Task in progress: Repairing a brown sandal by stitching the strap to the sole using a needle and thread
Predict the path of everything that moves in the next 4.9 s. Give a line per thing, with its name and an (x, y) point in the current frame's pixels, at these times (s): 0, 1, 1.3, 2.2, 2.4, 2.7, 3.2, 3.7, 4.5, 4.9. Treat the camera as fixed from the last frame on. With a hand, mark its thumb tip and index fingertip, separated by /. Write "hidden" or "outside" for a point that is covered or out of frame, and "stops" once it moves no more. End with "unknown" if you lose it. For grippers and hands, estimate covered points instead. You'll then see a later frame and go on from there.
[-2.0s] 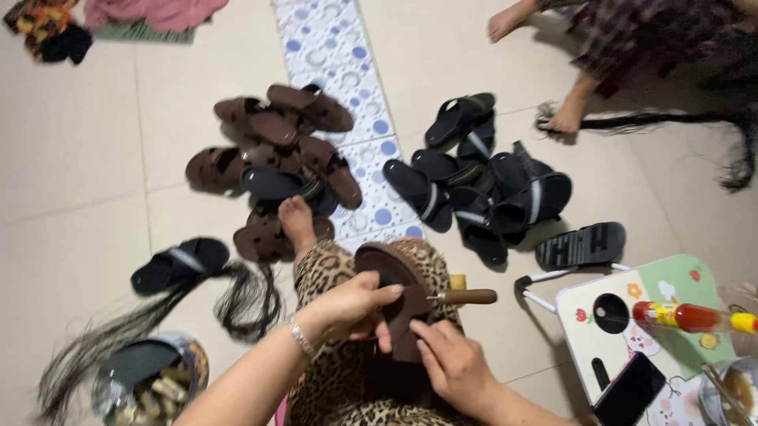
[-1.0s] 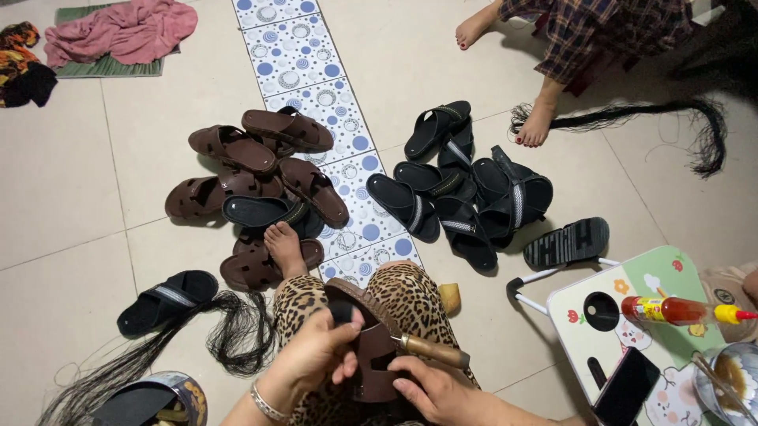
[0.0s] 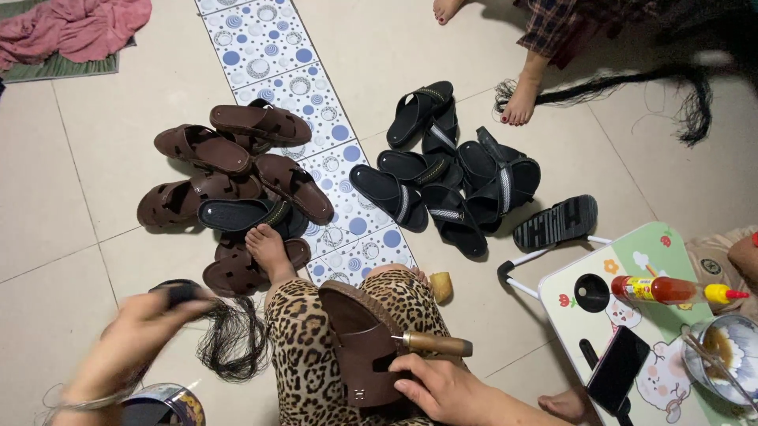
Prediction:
brown sandal with stitched sole: (361, 346) (353, 331) (346, 326) (356, 332) (358, 331) (363, 334) (351, 328) stops
wooden-handled stitching awl: (435, 343) (374, 320) (376, 317) (447, 321) (429, 306) (420, 336) hidden hidden hidden hidden
left hand: (192, 310)/(199, 306) (315, 341)/(309, 341) (325, 332)/(330, 333) (355, 319)/(374, 284) (353, 314)/(363, 273) (353, 314)/(356, 271) (217, 302)/(204, 278) (338, 367)/(332, 364) (284, 314)/(302, 318) (275, 242)/(295, 254)
right hand: (403, 386)/(397, 371) (404, 345)/(402, 318) (400, 345)/(400, 322) (459, 347)/(446, 320) (438, 332)/(438, 342) (452, 342)/(434, 322) (680, 224)/(672, 226) (432, 373)/(420, 347) (426, 370)/(421, 367) (446, 323)/(457, 361)

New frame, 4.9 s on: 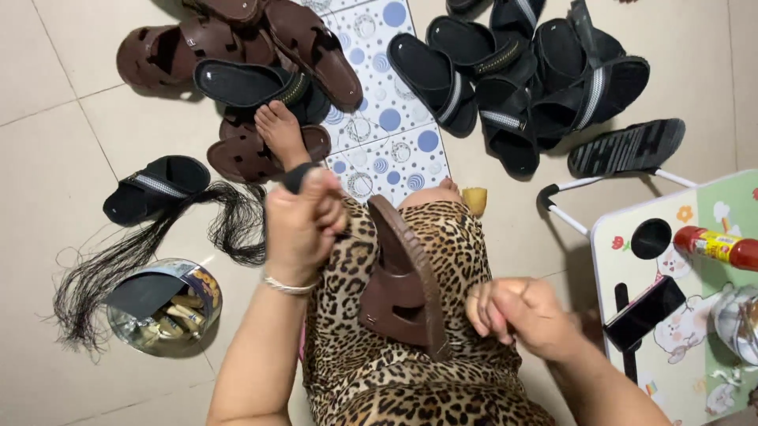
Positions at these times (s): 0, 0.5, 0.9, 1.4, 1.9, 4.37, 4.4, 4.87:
brown sandal with stitched sole: (403, 284) (406, 287) (410, 288) (402, 279) (409, 272) (456, 265) stops
wooden-handled stitching awl: hidden (488, 284) (498, 292) (448, 273) (467, 284) hidden hidden hidden
left hand: (310, 166)/(333, 183) (385, 253)/(386, 209) (419, 260)/(413, 243) (422, 248)/(419, 225) (410, 264)/(421, 268) (349, 176)/(368, 161) (352, 157)/(370, 136) (228, 81)/(240, 82)
right hand: (500, 283)/(503, 322) (491, 310)/(459, 279) (501, 318)/(456, 277) (449, 285)/(447, 266) (466, 298)/(463, 271) (469, 279)/(468, 260) (466, 285)/(470, 279) (445, 243)/(439, 264)

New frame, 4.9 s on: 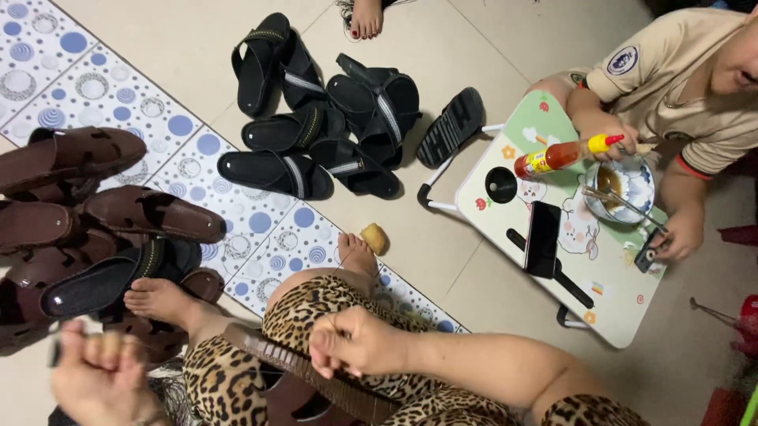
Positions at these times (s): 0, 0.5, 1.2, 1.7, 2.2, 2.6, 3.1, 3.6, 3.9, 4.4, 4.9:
brown sandal with stitched sole: (308, 381) (308, 381) (314, 377) (271, 421) (265, 416) (265, 398) (299, 398) (304, 381) (308, 398) (314, 393) (316, 379)
wooden-handled stitching awl: hidden (353, 329) (340, 328) (363, 324) (366, 353) (347, 361) hidden hidden hidden hidden (357, 348)
right hand: (311, 352)/(322, 370) (341, 331)/(321, 308) (330, 328)/(317, 315) (386, 339)/(348, 323) (385, 371)/(329, 365) (369, 374)/(331, 357) (343, 382)/(330, 362) (338, 378)/(326, 357) (353, 386)/(342, 364) (372, 382)/(343, 357) (388, 354)/(359, 341)

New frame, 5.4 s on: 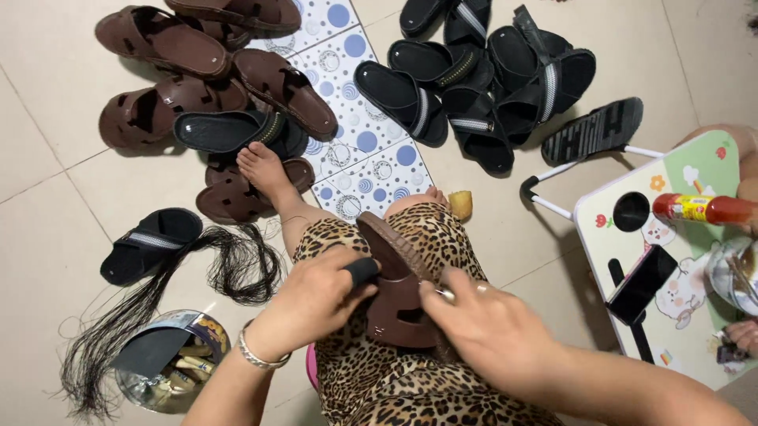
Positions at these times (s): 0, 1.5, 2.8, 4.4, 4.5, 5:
brown sandal with stitched sole: (400, 290) (415, 301) (410, 297) (390, 285) stops
wooden-handled stitching awl: (445, 293) hidden (539, 320) hidden hidden hidden
left hand: (364, 293)/(361, 280) (392, 286)/(413, 266) (373, 253)/(389, 217) unknown
right hand: (464, 315)/(433, 281) (537, 314)/(512, 275) (515, 329)/(520, 324) (591, 215)/(592, 219) (571, 242)/(572, 240) (448, 268)/(429, 242)

